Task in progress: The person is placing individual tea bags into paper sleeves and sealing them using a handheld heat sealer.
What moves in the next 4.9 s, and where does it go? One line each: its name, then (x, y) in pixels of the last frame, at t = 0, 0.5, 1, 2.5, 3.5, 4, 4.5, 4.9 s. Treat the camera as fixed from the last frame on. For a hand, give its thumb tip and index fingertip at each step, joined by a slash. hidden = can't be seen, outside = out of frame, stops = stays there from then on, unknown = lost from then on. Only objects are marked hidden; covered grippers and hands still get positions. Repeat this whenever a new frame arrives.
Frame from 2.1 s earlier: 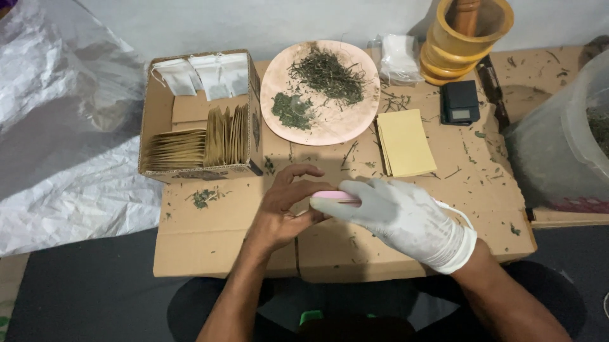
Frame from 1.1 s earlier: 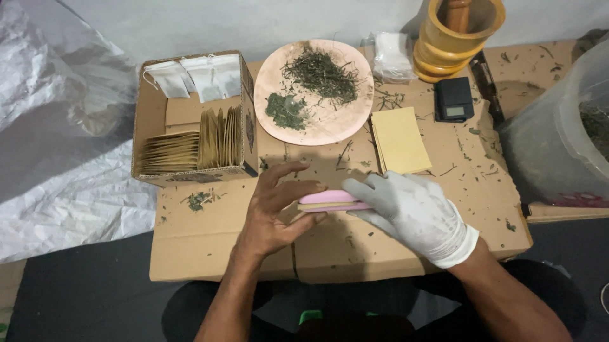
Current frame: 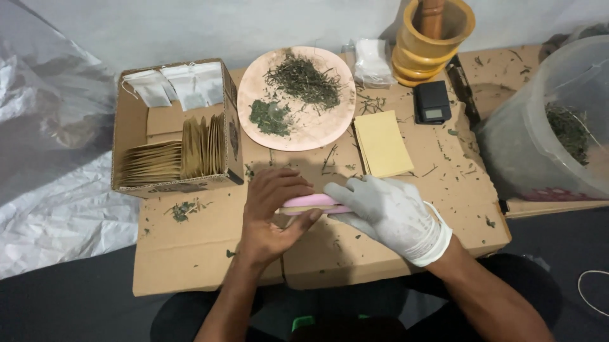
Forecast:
pink handheld heat sealer: (322, 204) (321, 207) (319, 211) (334, 195) (335, 194) (334, 195) (324, 201) (316, 203)
left hand: (324, 209)/(312, 194) (323, 209)/(312, 196) (317, 205)/(311, 198) (306, 218)/(310, 211) (309, 219)/(312, 214) (315, 218)/(318, 209) (309, 210)/(312, 185) (320, 214)/(311, 195)
right hand: (322, 217)/(341, 202) (316, 219)/(338, 202) (331, 220)/(328, 203) (345, 214)/(336, 186) (345, 217)/(337, 185) (345, 216)/(337, 186) (339, 217)/(328, 189) (331, 215)/(323, 192)

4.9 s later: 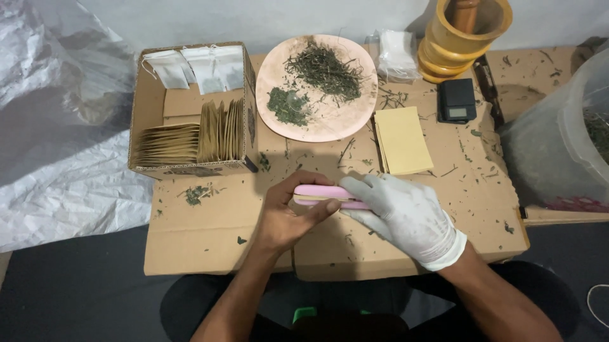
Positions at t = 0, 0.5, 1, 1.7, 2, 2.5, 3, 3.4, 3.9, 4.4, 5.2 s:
pink handheld heat sealer: (335, 196) (334, 195) (339, 193) (352, 188) (354, 187) (355, 186) (345, 191) (336, 195) (336, 194) (336, 194) (351, 189)
brown paper sleeve: (315, 199) (314, 199) (316, 195) (327, 208) (328, 209) (329, 209) (326, 202) (317, 197) (315, 196) (314, 195) (332, 205)
left hand: (339, 207)/(331, 187) (336, 205)/(331, 186) (328, 202)/(327, 182) (328, 211)/(330, 203) (329, 210)/(331, 204) (329, 210)/(330, 205) (330, 212)/(331, 174) (332, 207)/(329, 184) (336, 202)/(327, 183) (334, 202)/(326, 183) (322, 207)/(323, 191)
right hand: (349, 209)/(342, 186) (349, 210)/(344, 186) (352, 210)/(348, 182) (362, 213)/(356, 178) (360, 214)/(354, 176) (362, 211)/(356, 175) (361, 213)/(355, 182) (348, 210)/(346, 187) (346, 209)/(344, 186) (349, 211)/(345, 186) (361, 208)/(353, 175)

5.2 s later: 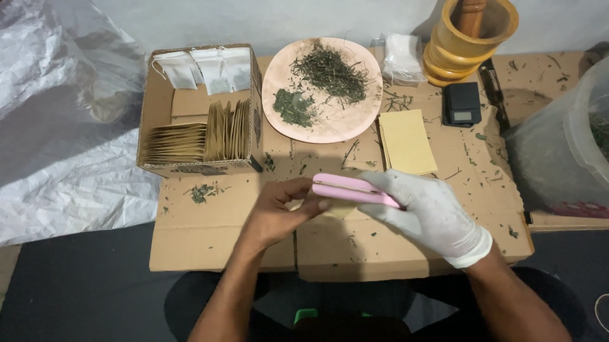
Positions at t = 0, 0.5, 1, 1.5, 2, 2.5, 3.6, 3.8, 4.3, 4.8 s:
pink handheld heat sealer: (355, 190) (357, 190) (359, 188) (358, 185) (357, 183) (353, 184) (358, 187) (395, 165) (469, 161) (460, 164)
brown paper sleeve: (336, 205) (335, 209) (334, 212) (334, 210) (333, 208) (327, 216) (321, 207) (320, 197) (315, 190) (307, 182)
left hand: (326, 207)/(327, 192) (329, 200)/(311, 222) (326, 197)/(307, 221) (327, 196)/(308, 221) (326, 195)/(310, 220) (326, 196)/(309, 223) (316, 192)/(304, 217) (309, 187)/(308, 204) (304, 182)/(291, 203) (296, 175)/(302, 187)
right hand: (365, 209)/(357, 176) (368, 212)/(358, 180) (367, 210)/(359, 178) (366, 209)/(359, 177) (363, 208)/(358, 174) (355, 211)/(350, 185) (358, 216)/(359, 176) (392, 194)/(404, 154) (459, 180)/(480, 180) (451, 181)/(474, 183)

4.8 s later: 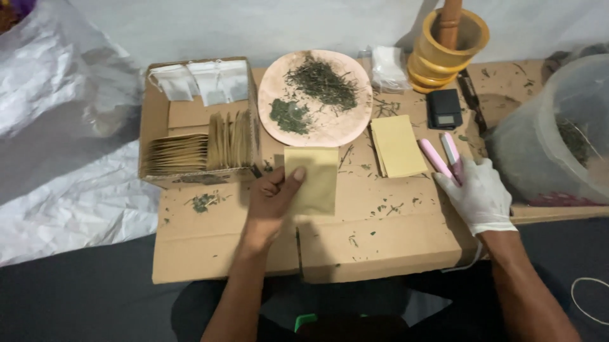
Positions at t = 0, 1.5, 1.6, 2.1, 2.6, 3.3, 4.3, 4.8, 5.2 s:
brown paper sleeve: (310, 181) (329, 191) (328, 189) (187, 100) (185, 112) (188, 113) hidden hidden hidden
left hand: (299, 174)/(305, 186) (316, 198)/(323, 176) (320, 199)/(329, 183) (162, 110)/(176, 92) (165, 109)/(169, 101) (172, 124)/(173, 99) (177, 115)/(185, 113) (195, 117)/(196, 118) (190, 118)/(197, 120)
right hand: (439, 177)/(460, 178) (344, 192)/(351, 191) (338, 199)/(340, 197) (356, 181)/(351, 170) (361, 187)/(355, 179) (340, 199)/(330, 192) stops

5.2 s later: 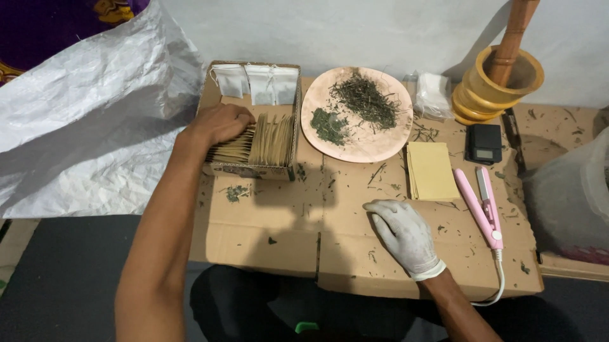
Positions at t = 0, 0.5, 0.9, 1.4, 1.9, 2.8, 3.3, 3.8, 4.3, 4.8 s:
white tea bag with string: (229, 81) (229, 81) (229, 81) (229, 81) (229, 81) (228, 72) (336, 149) (432, 206) (418, 235) (401, 225)
left hand: (245, 117)/(249, 119) (242, 119)/(246, 127) (244, 111)/(239, 131) (236, 106)/(234, 126) (226, 97)/(227, 97) (232, 92)/(236, 92) (315, 183)/(320, 164) (378, 209)/(383, 216) (383, 219)/(388, 215) (377, 213)/(379, 209)
right hand: (373, 215)/(365, 206) (374, 214)/(366, 207) (374, 215)/(366, 207) (374, 214)/(366, 207) (373, 214)/(364, 206) (375, 218)/(369, 206) (400, 188)/(384, 176) (411, 188)/(401, 189) (377, 217)/(374, 231) (383, 224)/(383, 207)

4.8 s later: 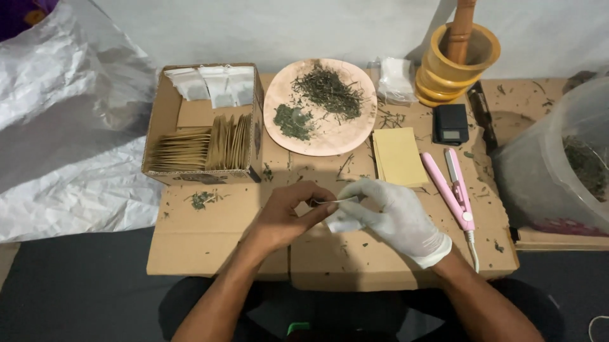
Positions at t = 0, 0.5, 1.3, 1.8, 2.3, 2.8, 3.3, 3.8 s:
pink handheld heat sealer: (451, 188) (451, 188) (451, 188) (451, 178) (444, 202) (390, 214) (378, 212) (376, 209)
white tea bag with string: (344, 218) (379, 195) (352, 201) (343, 192) (345, 199) (355, 212) (360, 221) (360, 220)
left hand: (332, 206)/(334, 202) (308, 190)/(311, 192) (344, 208)/(341, 169) (335, 205)/(333, 166) (336, 213)/(338, 173) (347, 223)/(355, 192) stops
right hand: (341, 216)/(340, 199) (385, 187)/(385, 185) (392, 188)/(398, 171) (436, 198)/(466, 195) (455, 231)/(439, 192) (401, 237)/(387, 202) (378, 227)/(372, 201) (378, 222)/(373, 197)

